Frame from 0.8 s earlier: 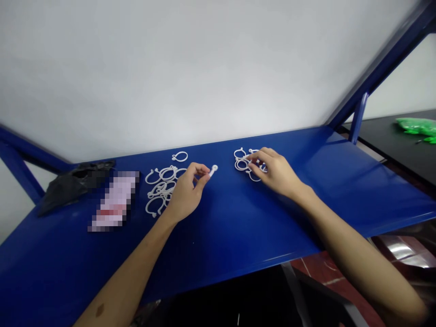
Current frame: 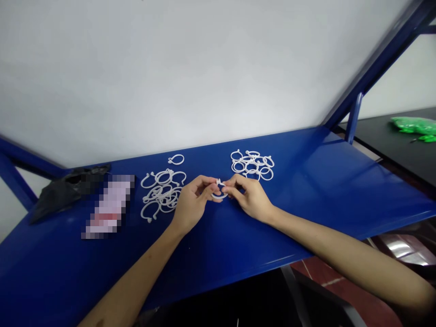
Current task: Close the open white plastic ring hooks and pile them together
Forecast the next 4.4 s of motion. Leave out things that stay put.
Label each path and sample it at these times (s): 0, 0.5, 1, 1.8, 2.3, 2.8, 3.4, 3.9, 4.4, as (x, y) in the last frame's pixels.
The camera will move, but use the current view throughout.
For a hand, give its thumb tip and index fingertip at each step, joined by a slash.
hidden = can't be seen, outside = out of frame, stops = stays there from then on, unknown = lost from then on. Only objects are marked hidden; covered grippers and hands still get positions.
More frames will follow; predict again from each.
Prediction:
white plastic ring hook: (219, 190) (221, 195) (219, 193) (245, 166) hidden hidden hidden hidden hidden
white plastic ring hook: (178, 178) (178, 178) (178, 178) (180, 177) (182, 177) (217, 195) (220, 192) (219, 193) (248, 150)
left hand: (217, 182)/(216, 183) (217, 191)/(217, 195) (216, 188)/(217, 190) (194, 179)/(187, 173) (186, 178)/(187, 182) (219, 187)/(218, 183) (221, 187)/(222, 192) (222, 192)/(227, 192) (186, 171)/(183, 160)
right hand: (223, 187)/(226, 190) (227, 194)/(224, 197) (226, 193)/(223, 195) (245, 164)/(243, 164) (245, 165)/(241, 162) (224, 192)/(217, 188) (227, 190)/(223, 196) (228, 194)/(221, 198) (247, 147)/(246, 147)

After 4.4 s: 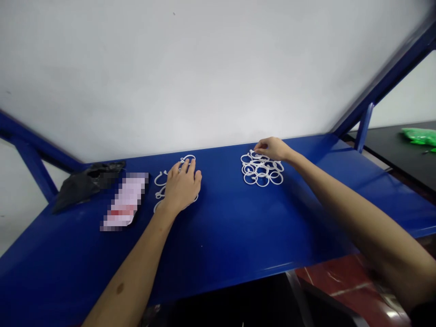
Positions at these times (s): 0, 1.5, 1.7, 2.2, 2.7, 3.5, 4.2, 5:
white plastic ring hook: (189, 160) (238, 195) (250, 181) (278, 159) stops
white plastic ring hook: (178, 177) (178, 177) (178, 177) hidden hidden (213, 182) (225, 185) (231, 191)
white plastic ring hook: hidden (179, 174) (179, 174) hidden hidden (212, 184) (223, 186) (226, 192)
left hand: (198, 171)/(194, 161) (231, 189)/(237, 188) (227, 186)/(227, 171) (199, 176)/(195, 174) (193, 176)/(188, 173) (210, 181)/(215, 180) (225, 183)/(229, 181) (233, 196)/(234, 187)
right hand: (256, 151)/(255, 151) (241, 196)/(235, 198) (251, 175)/(245, 175) (277, 156)/(276, 157) (278, 155)/(275, 155) (250, 176)/(245, 167) (233, 194)/(229, 178) (234, 190)/(236, 190)

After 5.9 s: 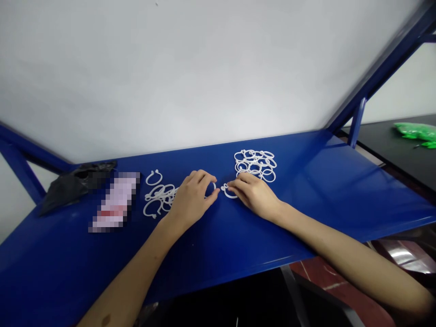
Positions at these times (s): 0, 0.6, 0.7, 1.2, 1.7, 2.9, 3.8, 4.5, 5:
white plastic ring hook: (230, 191) (226, 197) (228, 198) (239, 160) (234, 161) (234, 161) (234, 161) hidden hidden
white plastic ring hook: (210, 189) (209, 189) (209, 189) (209, 190) (210, 190) (222, 191) (246, 159) hidden hidden
white plastic ring hook: (154, 178) (154, 178) (154, 178) (154, 178) (154, 178) (154, 178) hidden (200, 171) (218, 184)
left hand: (216, 189)/(216, 183) (222, 186)/(226, 189) (222, 187)/(227, 190) (214, 186)/(210, 177) (219, 193)/(210, 181) (217, 186)/(220, 191) (170, 169)/(162, 171) (198, 172)/(197, 165) (218, 178)/(220, 175)
right hand: (230, 188)/(227, 189) (228, 194)/(228, 197) (230, 195)/(227, 199) (239, 155)/(239, 156) (238, 158)/(239, 160) (225, 190)/(226, 196) (244, 159)/(244, 160) (232, 170)/(230, 168) (222, 182)/(223, 184)

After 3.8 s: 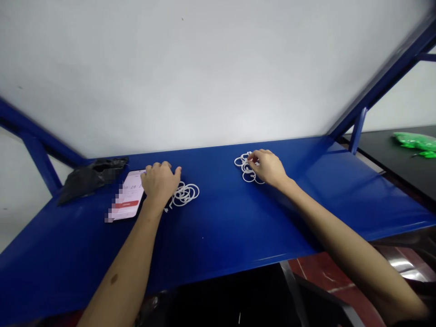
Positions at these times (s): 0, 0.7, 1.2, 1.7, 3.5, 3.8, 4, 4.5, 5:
white plastic ring hook: hidden (211, 170) (228, 182) (234, 186) (285, 171) hidden hidden hidden hidden
white plastic ring hook: hidden hidden hidden hidden (201, 182) (201, 182) (201, 182) (198, 190) (214, 198)
white plastic ring hook: hidden hidden hidden hidden (190, 171) (192, 177) (191, 173) (199, 181) (217, 189)
left hand: (180, 167)/(172, 168) (208, 171)/(208, 164) (228, 177)/(229, 174) (228, 181)/(231, 179) (187, 167)/(189, 167) (191, 171)/(199, 172) (189, 170)/(197, 167) (196, 170)/(203, 172) (222, 181)/(223, 181)
right hand: (250, 160)/(250, 161) (240, 170)/(238, 168) (232, 181)/(231, 182) (236, 178)/(233, 183) (288, 169)/(285, 167) unknown

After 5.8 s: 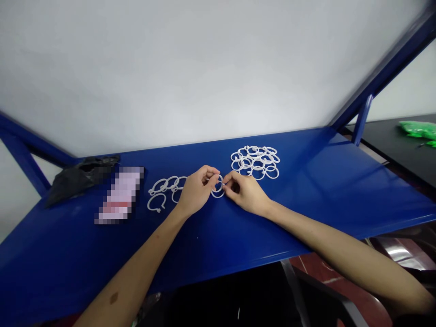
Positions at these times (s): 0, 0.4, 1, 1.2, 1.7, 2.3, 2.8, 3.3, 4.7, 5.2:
white plastic ring hook: (218, 189) (225, 182) (232, 177) (226, 177) (223, 183) (241, 172) hidden hidden hidden hidden
white plastic ring hook: (216, 182) (211, 179) (198, 181) (198, 181) (198, 181) (198, 181) (201, 183) (225, 186) (249, 149) hidden
white plastic ring hook: hidden hidden (180, 183) (180, 183) (180, 183) (180, 183) (180, 183) (180, 183) (183, 180) (202, 178)
left hand: (218, 176)/(219, 175) (210, 173)/(211, 173) (230, 181)/(229, 183) (222, 175)/(225, 182) (220, 178)/(223, 182) (214, 177)/(214, 171) (198, 175)/(200, 178) (222, 178)/(223, 174) (183, 173)/(187, 175) (200, 173)/(201, 173)
right hand: (224, 189)/(224, 186) (231, 182)/(227, 178) (234, 173)/(229, 168) (231, 175)/(225, 170) (231, 182)/(224, 183) (239, 168)/(236, 168) (261, 153)/(261, 155) (228, 182)/(228, 178) (249, 144)/(247, 146) (216, 185)/(209, 174)

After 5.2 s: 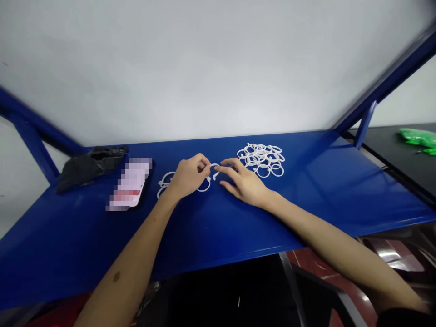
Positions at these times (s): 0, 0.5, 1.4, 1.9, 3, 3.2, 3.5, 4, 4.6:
white plastic ring hook: (213, 172) (232, 170) (275, 149) (292, 157) (290, 165) stops
white plastic ring hook: (202, 184) (202, 184) (202, 184) (220, 179) (226, 181) (225, 181) (224, 181) (229, 175) (256, 173)
left hand: (208, 167)/(209, 167) (226, 166)/(229, 168) (199, 176)/(205, 168) (207, 174)/(207, 175) (209, 175)/(209, 178) (209, 175)/(209, 179) (209, 176)/(209, 179) (213, 170)/(214, 172) (231, 172)/(226, 163)
right hand: (224, 179)/(217, 169) (231, 172)/(233, 170) (265, 145)/(263, 146) (291, 154)/(287, 153) (291, 163)/(285, 161) (292, 162)/(285, 161) (290, 163)/(285, 161) (288, 158)/(285, 153) (230, 179)/(230, 173)

